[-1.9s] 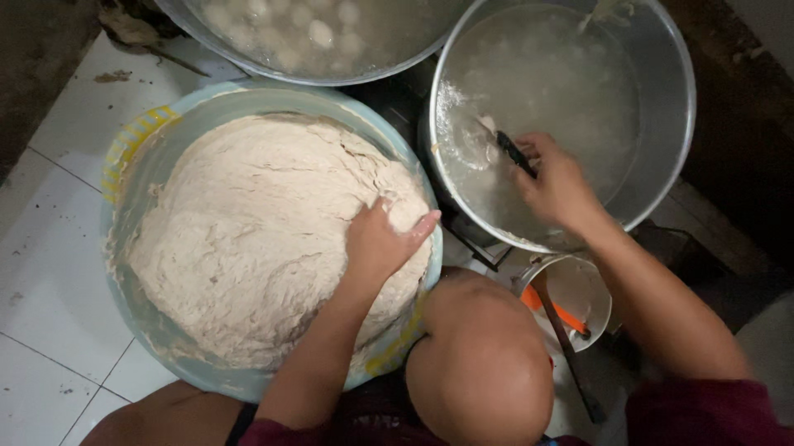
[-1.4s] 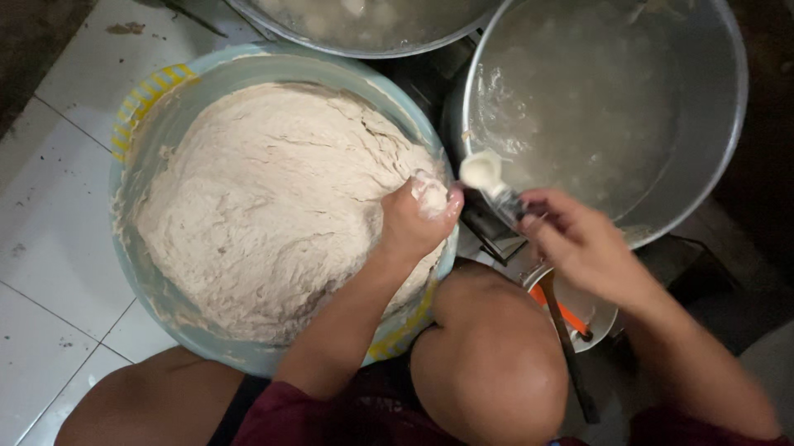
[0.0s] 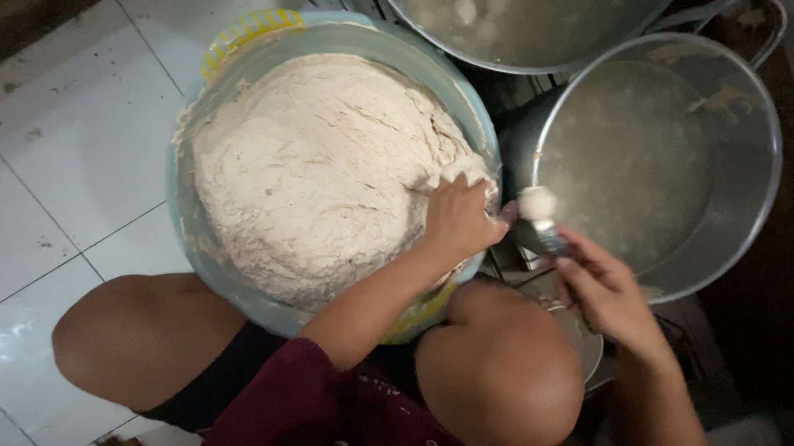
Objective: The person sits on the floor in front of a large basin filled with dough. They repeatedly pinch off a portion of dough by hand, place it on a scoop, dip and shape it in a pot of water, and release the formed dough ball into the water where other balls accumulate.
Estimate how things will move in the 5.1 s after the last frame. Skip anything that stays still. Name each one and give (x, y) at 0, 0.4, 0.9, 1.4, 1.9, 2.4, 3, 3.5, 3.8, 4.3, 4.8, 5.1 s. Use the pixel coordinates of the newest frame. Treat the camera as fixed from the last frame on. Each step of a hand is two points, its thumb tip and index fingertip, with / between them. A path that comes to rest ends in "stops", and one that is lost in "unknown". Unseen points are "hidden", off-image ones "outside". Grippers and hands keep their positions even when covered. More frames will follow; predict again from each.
white scoop with black handle: (546, 229) (617, 213) (512, 237) (634, 209) (637, 214) (513, 236) (584, 199) (505, 238) (563, 206) (509, 237) (565, 187) (573, 170)
dough ball: hidden (474, 206) (498, 214) hidden hidden hidden hidden hidden hidden hidden hidden hidden
dough ball: hidden hidden hidden hidden hidden (473, 217) (551, 175) hidden hidden hidden hidden hidden
dough ball: hidden hidden hidden hidden hidden hidden (463, 208) (488, 212) (549, 176) hidden hidden hidden
dough ball: hidden hidden hidden hidden hidden hidden hidden hidden hidden (482, 215) (560, 158) hidden
left hand: (512, 214)/(483, 196) (498, 206)/(484, 199) (510, 214)/(488, 210) (503, 230)/(450, 220) (476, 173)/(451, 183) (491, 224)/(477, 212) (491, 206)/(470, 204) (497, 215)/(483, 209) (490, 223)/(455, 199) (492, 219)/(479, 209) (451, 227)/(397, 195) (467, 228)/(422, 199)
right hand: (566, 264)/(557, 228) (613, 245)/(623, 217) (534, 270)/(522, 236) (628, 238)/(643, 209) (629, 249)/(648, 218) (524, 269)/(523, 230) (581, 230)/(591, 195) (522, 269)/(514, 232) (568, 243)/(575, 201) (526, 271)/(522, 232) (568, 224)/(569, 189) (570, 203)/(583, 172)

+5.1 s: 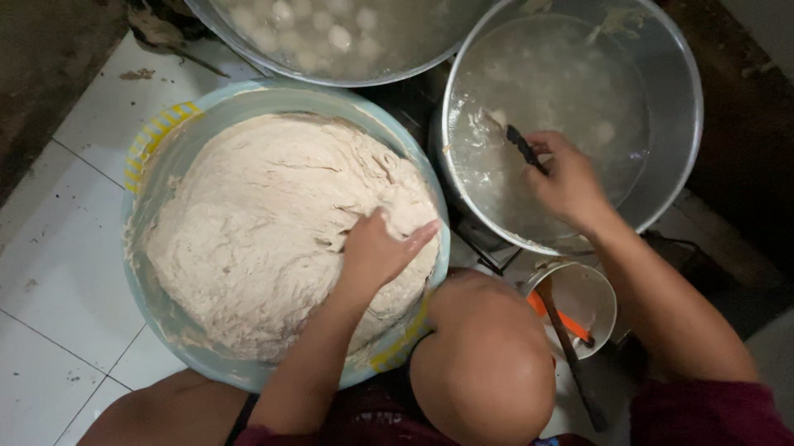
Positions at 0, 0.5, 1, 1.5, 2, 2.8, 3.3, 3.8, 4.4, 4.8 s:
white scoop with black handle: (515, 136) (489, 211) (502, 188) (477, 217) (514, 178) (475, 221) (513, 142) (480, 218) (527, 175) (479, 224)
dough ball: hidden (427, 212) (479, 161) hidden hidden hidden hidden hidden hidden hidden
dough ball: hidden hidden hidden (435, 211) (487, 156) hidden hidden hidden hidden hidden
dough ball: hidden hidden hidden hidden hidden hidden hidden (439, 212) (493, 163) hidden
dough ball: hidden hidden hidden hidden hidden hidden hidden hidden (426, 212) (446, 215)
left hand: (433, 230)/(385, 216) (449, 205)/(429, 205) (448, 207)/(410, 196) (459, 210)/(438, 203) (455, 215)/(421, 210) (444, 226)/(412, 205) (448, 214)/(416, 205) (459, 211)/(439, 206) (452, 208)/(432, 201) (460, 216)/(445, 210)
right hand: (524, 168)/(526, 134) (520, 238)/(508, 212) (523, 220)/(512, 186) (506, 247)/(495, 214) (532, 209)/(527, 168) (504, 247)/(485, 215) (529, 174)/(529, 142) (505, 245)/(493, 217) (542, 206)/(535, 167) (507, 255)/(489, 216)

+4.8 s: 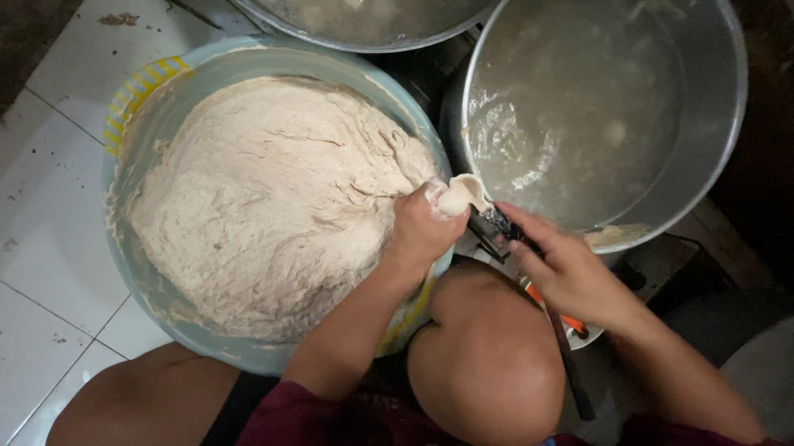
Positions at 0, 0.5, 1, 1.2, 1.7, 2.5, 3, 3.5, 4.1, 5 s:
white scoop with black handle: (488, 212) (554, 185) (499, 213) (485, 228) (555, 151) (484, 221) (567, 182) (487, 230) (575, 178) (574, 160)
dough ball: (453, 199) (531, 159) hidden hidden hidden hidden hidden hidden hidden hidden
dough ball: hidden hidden hidden hidden hidden (460, 201) (527, 165) hidden hidden hidden
dough ball: hidden hidden hidden hidden hidden hidden hidden (462, 208) (552, 156) hidden
left hand: (468, 201)/(452, 194) (463, 205)/(425, 200) (471, 205)/(449, 195) (473, 206)/(461, 200) (447, 206)/(434, 190) (467, 205)/(461, 197) (463, 203)/(444, 200) (473, 208)/(461, 202) (460, 198)/(444, 200) (441, 246)/(391, 231)
right hand: (515, 247)/(498, 204) (569, 220)/(567, 172) (520, 247)/(506, 207) (508, 256)/(492, 220) (559, 185)/(568, 143) (512, 249)/(499, 217) (576, 211)/(576, 173) (511, 257)/(499, 217) (575, 213)/(580, 174) (579, 199)/(585, 156)

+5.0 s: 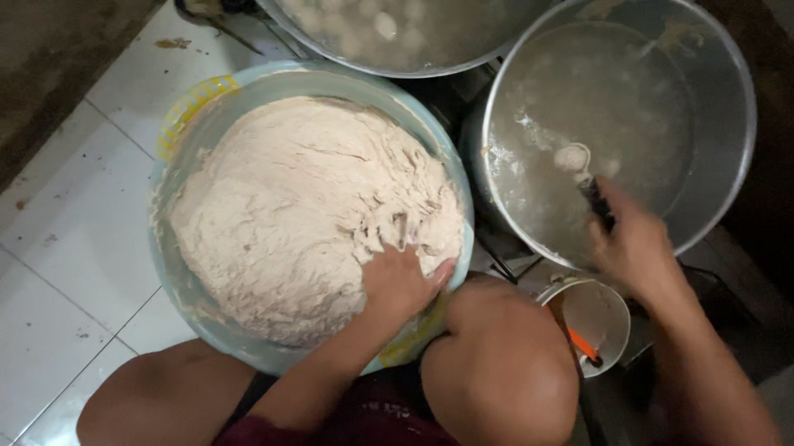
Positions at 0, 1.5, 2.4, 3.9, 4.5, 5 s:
white scoop with black handle: (588, 186) (526, 235) (511, 247) (566, 181) (519, 233) (543, 220)
dough ball: hidden hidden hidden hidden (459, 226) (525, 193)
left hand: (456, 263)/(406, 246) (473, 220)/(438, 204) (473, 233)/(447, 207) (457, 231)/(416, 213) (484, 220)/(463, 217) (471, 224)/(438, 218)
right hand: (593, 223)/(600, 183) (543, 262)/(533, 230) (533, 274)/(518, 240) (576, 210)/(586, 183) (542, 256)/(532, 228) (558, 253)/(553, 215)

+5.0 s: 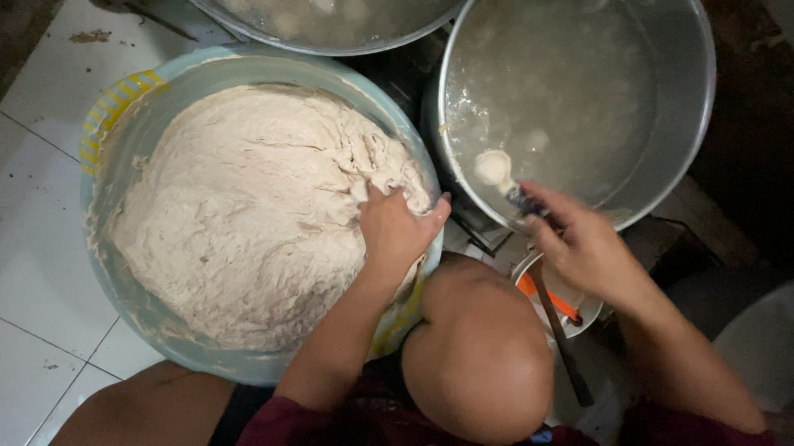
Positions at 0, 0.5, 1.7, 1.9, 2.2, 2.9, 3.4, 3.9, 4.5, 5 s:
white scoop with black handle: (514, 192) (486, 217) (469, 224) (484, 213) (544, 161) (483, 218) (517, 193) (483, 212) (529, 187) (475, 217)
dough ball: hidden hidden (446, 204) (460, 188) hidden hidden hidden hidden hidden hidden
dough ball: hidden hidden hidden hidden hidden (428, 214) (492, 168) hidden hidden hidden
dough ball: hidden hidden hidden hidden hidden hidden hidden (428, 211) (498, 167) hidden
left hand: (443, 203)/(408, 201) (457, 208)/(436, 199) (459, 202)/(447, 205) (420, 173)/(398, 190) (375, 101)/(305, 88) (451, 211)/(432, 204) (441, 201)/(400, 191) (449, 207)/(427, 197) (440, 201)/(413, 196) (454, 210)/(433, 203)
right hand: (531, 224)/(523, 186) (514, 243)/(500, 209) (488, 245)/(468, 212) (510, 236)/(490, 205) (561, 193)/(559, 153) (508, 246)/(490, 208) (533, 227)/(523, 186) (507, 242)/(498, 207) (538, 217)/(534, 178) (496, 245)/(483, 207)

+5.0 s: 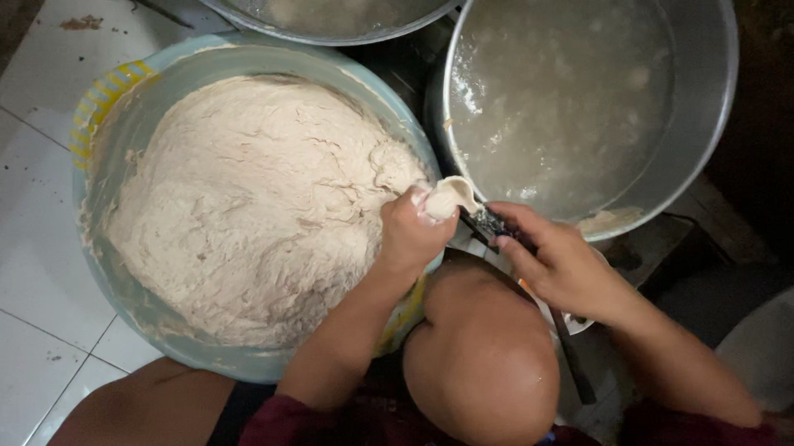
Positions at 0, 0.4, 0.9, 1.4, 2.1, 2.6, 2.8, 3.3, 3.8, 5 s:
white scoop with black handle: (479, 214) (495, 199) (560, 132) (484, 203) (555, 164) (471, 218) (493, 207) (515, 199) (470, 216) (511, 193)
dough ball: (440, 202) (472, 172) hidden hidden hidden hidden hidden hidden hidden hidden
dough ball: hidden hidden hidden (431, 204) (506, 150) hidden hidden hidden hidden hidden
dough ball: hidden hidden hidden hidden hidden (447, 197) (470, 182) hidden hidden hidden
dough ball: hidden hidden hidden hidden hidden hidden hidden (423, 205) (446, 192) hidden
left hand: (457, 206)/(436, 199) (442, 217)/(384, 188) (434, 189)/(400, 180) (452, 194)/(431, 188) (439, 185)/(421, 180) (457, 198)/(446, 193) (447, 210)/(417, 183) (446, 192)/(426, 197) (431, 219)/(411, 211) (450, 189)/(424, 183)
right hand: (500, 243)/(488, 204) (515, 225)/(503, 199) (572, 171)/(580, 131) (509, 231)/(495, 201) (564, 196)/(563, 155) (494, 245)/(477, 204) (518, 239)/(501, 199) (536, 231)/(529, 190) (498, 240)/(477, 208) (536, 222)/(522, 193)

